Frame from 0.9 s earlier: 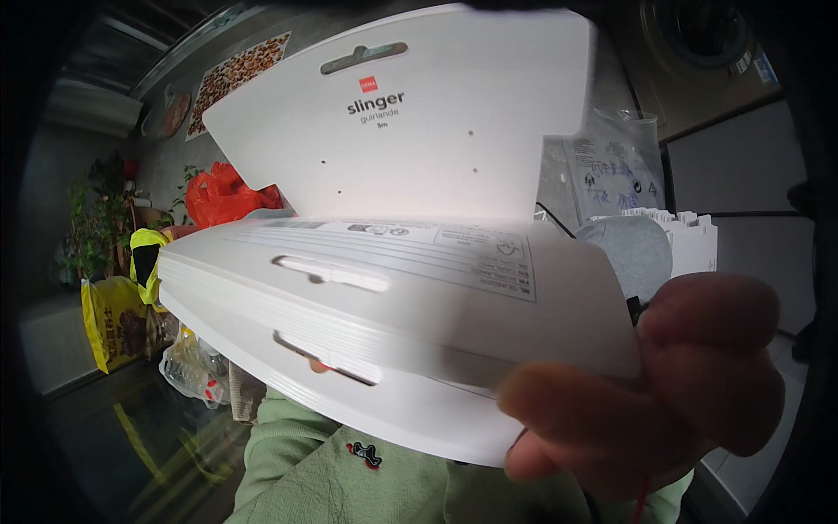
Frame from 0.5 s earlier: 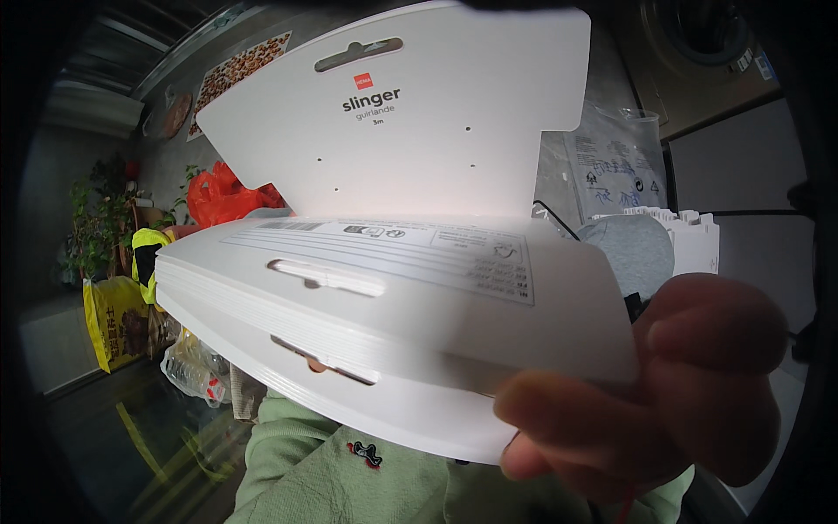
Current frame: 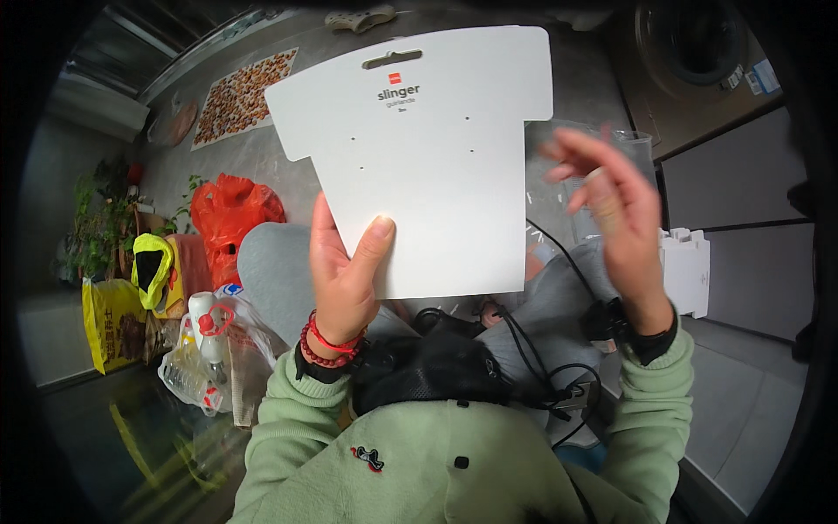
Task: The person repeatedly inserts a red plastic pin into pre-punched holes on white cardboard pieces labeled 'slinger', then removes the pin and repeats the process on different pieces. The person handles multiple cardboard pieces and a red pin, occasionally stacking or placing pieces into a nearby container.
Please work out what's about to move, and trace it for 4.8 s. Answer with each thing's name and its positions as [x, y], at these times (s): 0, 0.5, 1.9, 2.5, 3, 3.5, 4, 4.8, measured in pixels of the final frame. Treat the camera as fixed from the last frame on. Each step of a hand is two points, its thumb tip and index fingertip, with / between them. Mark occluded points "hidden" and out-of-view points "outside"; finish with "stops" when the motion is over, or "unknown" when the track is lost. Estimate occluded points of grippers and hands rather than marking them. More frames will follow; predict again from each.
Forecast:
stack of white 'slinger' cards with open hang slots: [419, 170] [669, 193] hidden hidden hidden hidden hidden hidden
stack of white 'slinger' cards: hidden hidden [416, 129] [416, 140] [416, 141] [416, 136] [448, 87] [457, 125]
left hand: [385, 221]/[360, 174] [539, 212]/[548, 177] [405, 139]/[403, 129] [396, 160]/[386, 125] [391, 161]/[382, 132] [385, 142]/[379, 116] [403, 81]/[410, 71] [437, 168]/[416, 137]
right hand: [580, 173]/[560, 135] [691, 248]/[681, 239] [603, 182]/[607, 181] [598, 188]/[599, 182] [595, 183]/[596, 179] [592, 177]/[591, 170] [565, 149]/[567, 128] [490, 140]/[480, 138]

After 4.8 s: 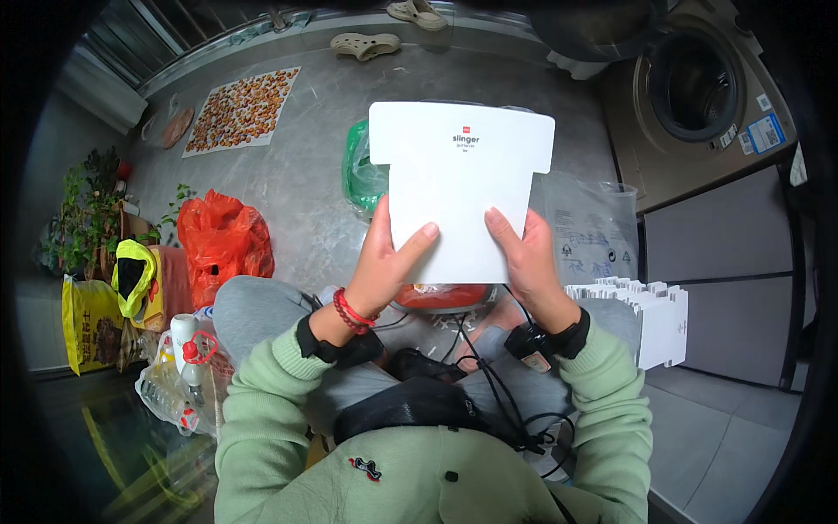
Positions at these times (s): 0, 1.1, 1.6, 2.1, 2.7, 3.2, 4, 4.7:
stack of white 'slinger' cards: [458, 190] [451, 224] [453, 224] [450, 230] [446, 238] [451, 250] [447, 251] [443, 262]
red plastic pin: hidden hidden [515, 195] [519, 210] [510, 190] [508, 191] [538, 184] [517, 191]
left hand: [436, 233]/[416, 196] [431, 263]/[418, 229] [431, 268]/[423, 236] [426, 271]/[427, 240] [425, 273]/[405, 199] [426, 290]/[420, 222] [411, 266]/[411, 229] [403, 258]/[410, 232]
right hand: [488, 210]/[478, 203] [483, 214]/[497, 168] [469, 234]/[477, 183] [474, 236]/[467, 191] [490, 229]/[483, 204] [487, 217]/[480, 202] [524, 264]/[507, 194] [526, 268]/[508, 210]

